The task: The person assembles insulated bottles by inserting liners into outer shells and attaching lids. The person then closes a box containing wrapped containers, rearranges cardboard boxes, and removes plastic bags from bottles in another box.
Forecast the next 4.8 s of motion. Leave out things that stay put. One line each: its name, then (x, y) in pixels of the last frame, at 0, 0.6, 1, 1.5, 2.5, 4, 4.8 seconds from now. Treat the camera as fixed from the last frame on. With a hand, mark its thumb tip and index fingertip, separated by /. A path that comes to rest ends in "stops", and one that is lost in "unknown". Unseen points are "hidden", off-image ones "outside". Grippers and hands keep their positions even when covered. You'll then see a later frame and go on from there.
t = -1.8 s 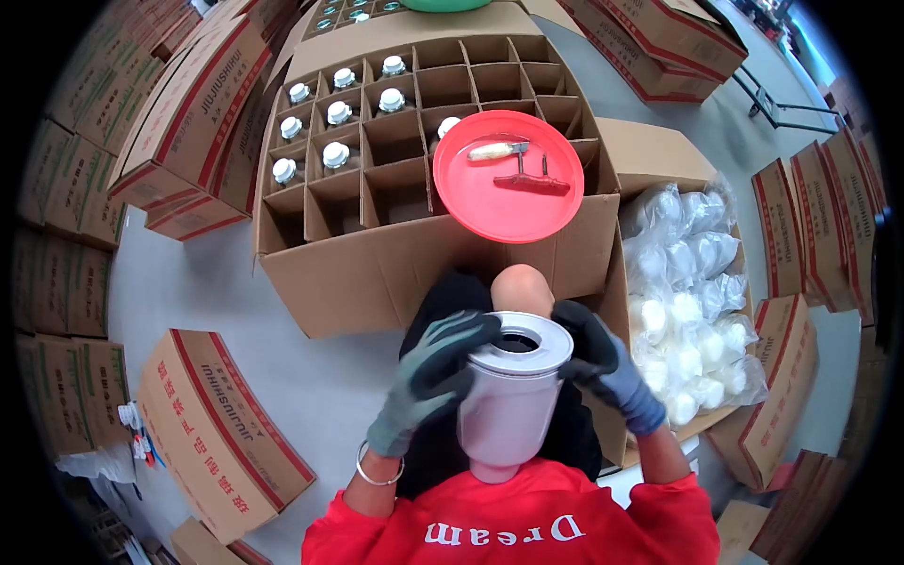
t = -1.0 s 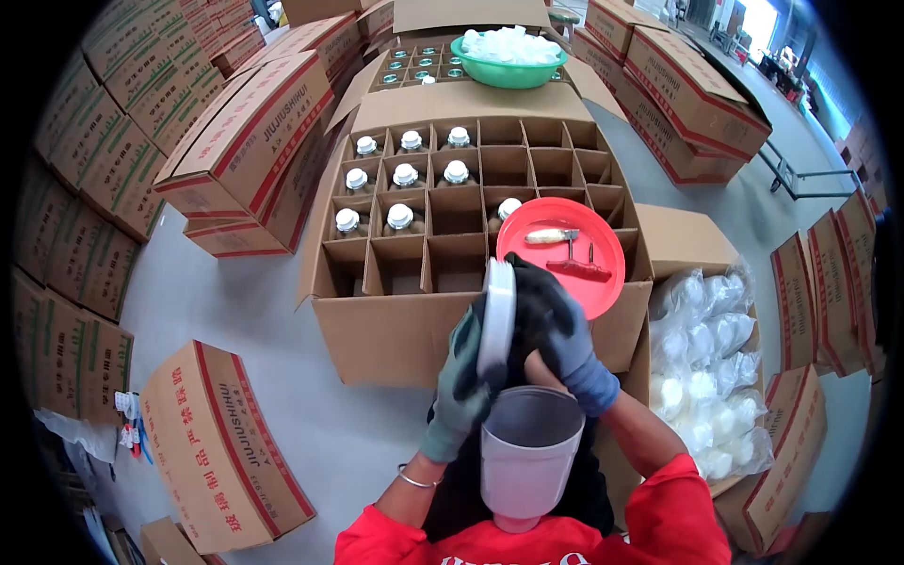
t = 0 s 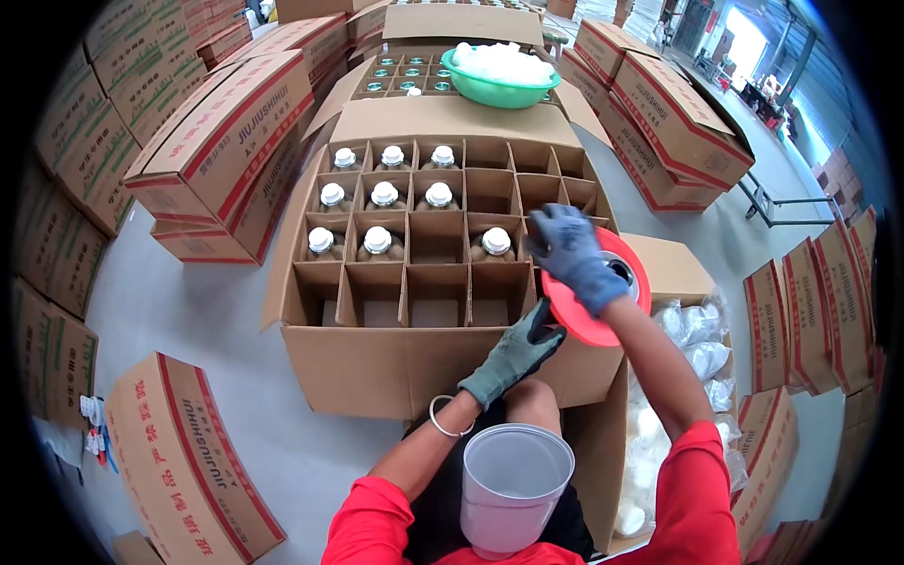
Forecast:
white thermos shell with handle: (513, 490) (513, 490) (513, 490) (448, 518) (439, 478) (415, 486) (491, 484)
silver glass liner: (494, 247) (512, 238) (535, 401) (525, 424) (510, 458) (439, 486) (498, 497)
white thermos cup lid: (494, 551) (494, 551) (494, 551) (534, 530) (576, 540) (573, 508) (554, 512)
left hand: (562, 335)/(553, 299) (453, 275)/(481, 268) (511, 370)/(516, 321) (407, 506)/(401, 478) (426, 506)/(417, 472) (410, 501)/(401, 470) (410, 456)/(413, 412)
right hand: (527, 242)/(535, 217) (535, 261)/(534, 218) (603, 453)/(621, 397) (550, 560)/(550, 519) (523, 502)/(546, 430) (540, 539)/(579, 476) (557, 525)/(532, 485)

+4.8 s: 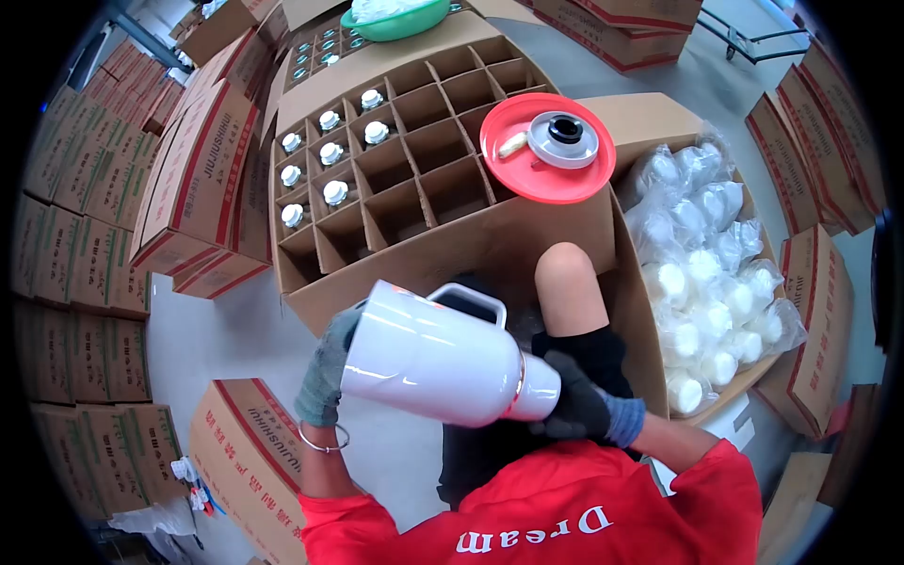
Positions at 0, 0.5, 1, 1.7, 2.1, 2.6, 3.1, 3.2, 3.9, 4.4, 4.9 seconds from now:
white thermos shell with handle: (435, 360) (532, 394) (525, 406) (525, 406) (525, 406) (530, 419) (559, 431) (561, 433) (597, 433) (599, 383) (589, 360)
round white thermos base with black plug: (562, 138) (557, 138) (525, 192) (497, 221) (505, 353) (527, 382) (601, 424) (600, 424) (656, 410) (651, 373) (653, 330)
silver glass liner: (487, 385) (526, 375) (523, 381) (523, 381) hidden hidden hidden hidden hidden hidden hidden
white thermos cup lid: (537, 388) hidden hidden hidden hidden hidden hidden hidden (496, 473) (468, 379) (425, 390)
left hand: (382, 359)/(374, 316) (542, 357)/(535, 340) (547, 239)/(534, 178) (543, 291)/(533, 225) (504, 418)/(526, 360) (531, 452)/(535, 363) (531, 391)/(513, 364) (530, 395)/(518, 374) (546, 434)/(560, 411) (550, 388)/(576, 364) (495, 329)/(501, 311)
right hand: (554, 406)/(526, 366) (561, 148)/(554, 119) (524, 219)/(515, 165) (505, 274)/(493, 205) (547, 282)/(538, 273) (508, 351)/(486, 345) (606, 449)/(630, 399) (605, 447)/(626, 395) (631, 394)/(618, 359) (611, 359)/(617, 319) (635, 366)/(608, 296)

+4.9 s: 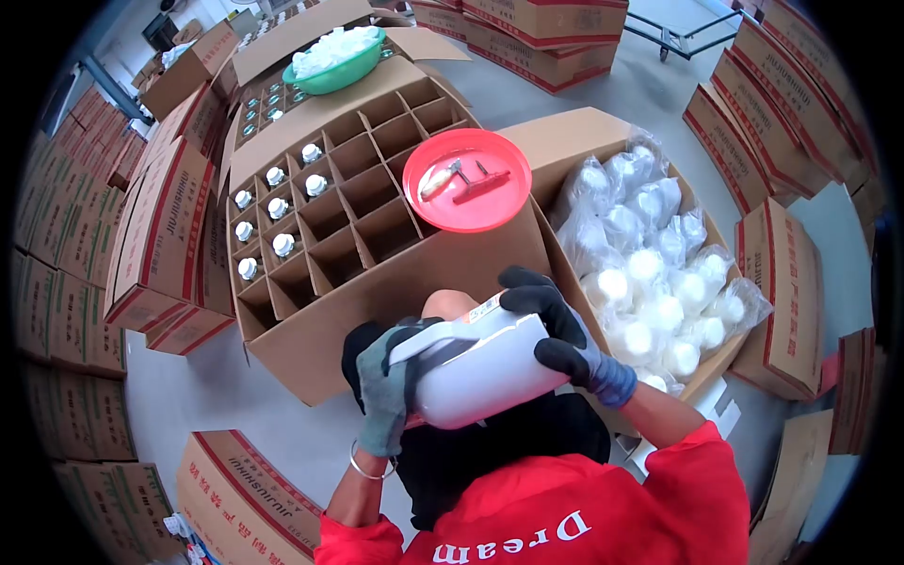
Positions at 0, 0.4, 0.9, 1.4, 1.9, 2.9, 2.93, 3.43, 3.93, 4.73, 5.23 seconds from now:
white thermos shell with handle: (483, 363) (387, 364) (365, 363) (378, 372) (312, 380) (343, 420) (356, 423) (468, 440) (468, 440) (466, 434) (598, 253)
round white thermos base with black plug: (558, 331) (425, 329) (401, 327) (427, 339) (359, 368) hidden hidden hidden hidden hidden hidden
white thermos cup lid: (364, 412) (345, 422) hidden hidden hidden (295, 352) (309, 353) (446, 368) (446, 368) (438, 369) (601, 159)
red-handled two-prong wrench: (480, 185) (477, 181) (444, 322) (455, 346) (441, 174) (475, 186) stops
clear plastic bag: (439, 364) (439, 364) (439, 364) (439, 364) (439, 364) (372, 294) (367, 276) (327, 247) (351, 278) (457, 422) (603, 238)
left hand: (412, 349)/(418, 334) (328, 361)/(335, 351) (327, 341)/(344, 339) (337, 354)/(345, 343) (245, 391)/(248, 367) (295, 419)/(291, 380) (312, 421)/(306, 381) (253, 327)/(232, 292) (300, 313)/(300, 291) (481, 521)/(509, 488) (550, 429)/(571, 388)
right hand: (537, 365)/(505, 306) (475, 191)/(463, 169) (444, 320)/(410, 308) (457, 346)/(419, 329) (445, 194)/(445, 176) (379, 230)/(377, 224) (374, 205)/(367, 192) (336, 194)/(326, 144) (438, 240)/(416, 197) (545, 458)/(524, 417) (630, 260)/(644, 222)

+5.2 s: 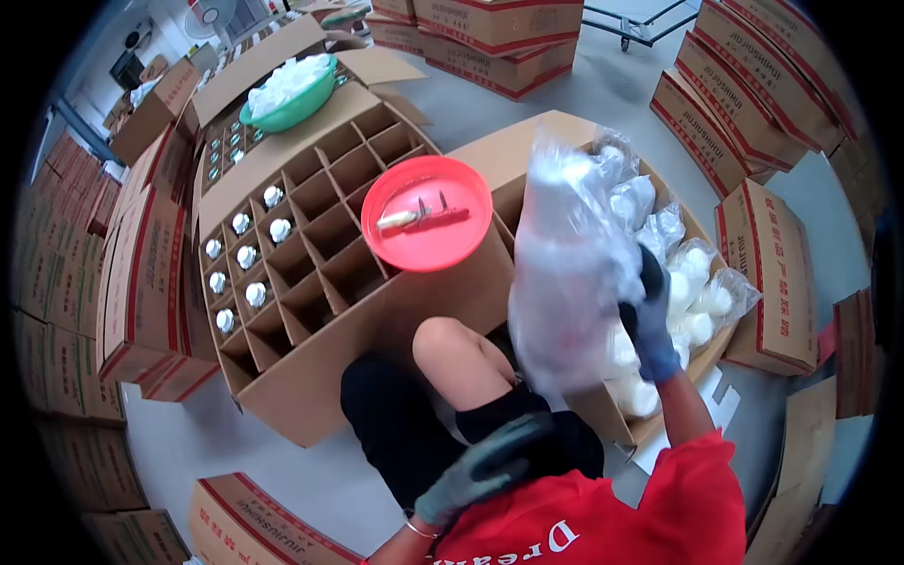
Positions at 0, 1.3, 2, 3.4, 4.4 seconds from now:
white thermos shell with handle: (565, 282) (525, 218) (525, 218) hidden hidden
white thermos cup lid: (559, 181) (527, 207) (527, 207) hidden hidden
clear plastic bag: (568, 268) (526, 216) (526, 216) hidden hidden
cardboard box of wrapped thermoses: (638, 275) (611, 247) (613, 277) (629, 287) (633, 292)
white foam sheets: (706, 417) (706, 417) (719, 414) (699, 434) (749, 452)
left hand: (525, 471)/(545, 428) (469, 150)/(474, 149) (481, 167)/(477, 181) (507, 203)/(504, 178) (542, 268)/(541, 228)
right hand: (600, 286)/(612, 242) (472, 246)/(480, 220) (690, 407)/(703, 410) (643, 447)/(644, 452) (671, 447)/(660, 448)

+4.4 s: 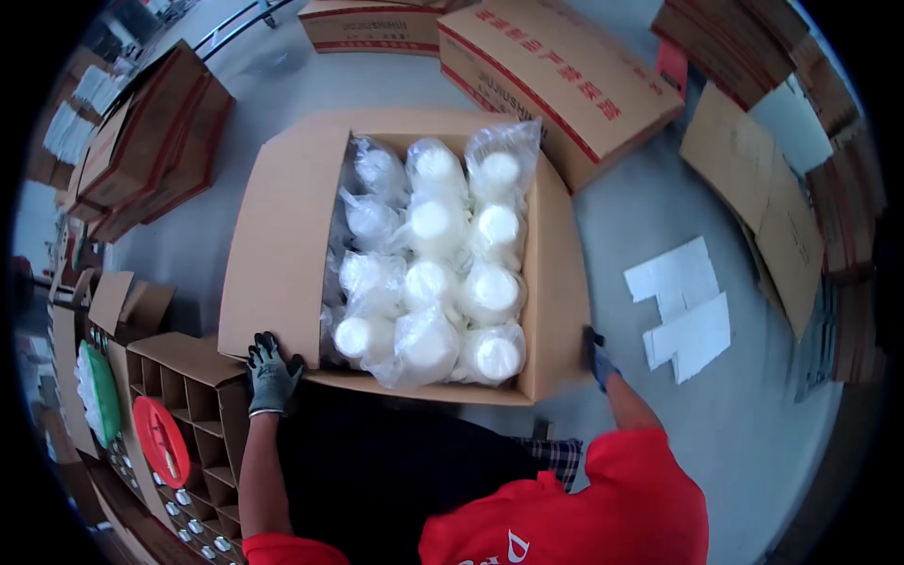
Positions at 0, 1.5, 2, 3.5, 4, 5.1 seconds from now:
cardboard box of wrapped thermoses: (410, 257) (387, 259) (390, 257) (424, 276) (560, 283) (520, 297)
left hand: (300, 362)/(266, 334) (298, 367)/(265, 335) (298, 369)/(266, 339) (433, 371)/(447, 360) (543, 403)/(547, 408) (382, 353)/(369, 355)
right hand: (592, 335)/(586, 338) (559, 117)/(548, 120) (530, 140)/(533, 141) (471, 143)/(492, 131) (637, 179)/(646, 172) (437, 184)/(434, 146)

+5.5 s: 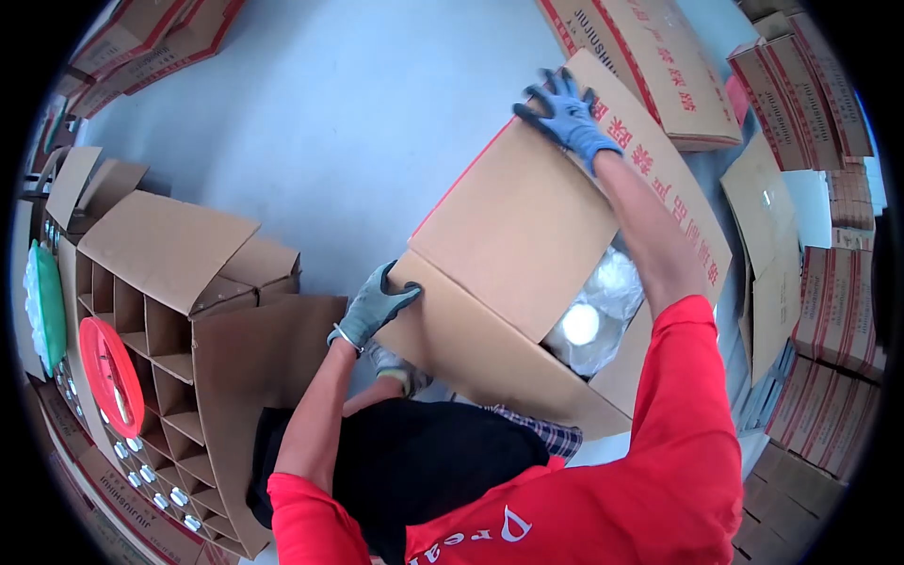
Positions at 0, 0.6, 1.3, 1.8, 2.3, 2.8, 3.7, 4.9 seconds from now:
cardboard box of wrapped thermoses: (558, 261) (605, 260) (695, 300) stops
cardboard box with red print: (650, 64) (650, 64) (650, 64) (650, 64) (644, 57) (654, 63) (527, 147) (495, 166)
left hand: (421, 287)/(403, 270) (513, 369)/(484, 362) (605, 477)/(605, 466) (460, 505)/(468, 482) (505, 329)/(501, 288) (489, 368)/(485, 328) (486, 306)/(481, 260) (479, 264)/(449, 261)
right hand: (519, 114)/(530, 89) (555, 200)/(565, 202) (584, 429)/(595, 411) (641, 394)/(652, 393) (699, 120)/(697, 119) (638, 131)/(648, 119) (570, 293)/(584, 249) (586, 321)/(602, 283)

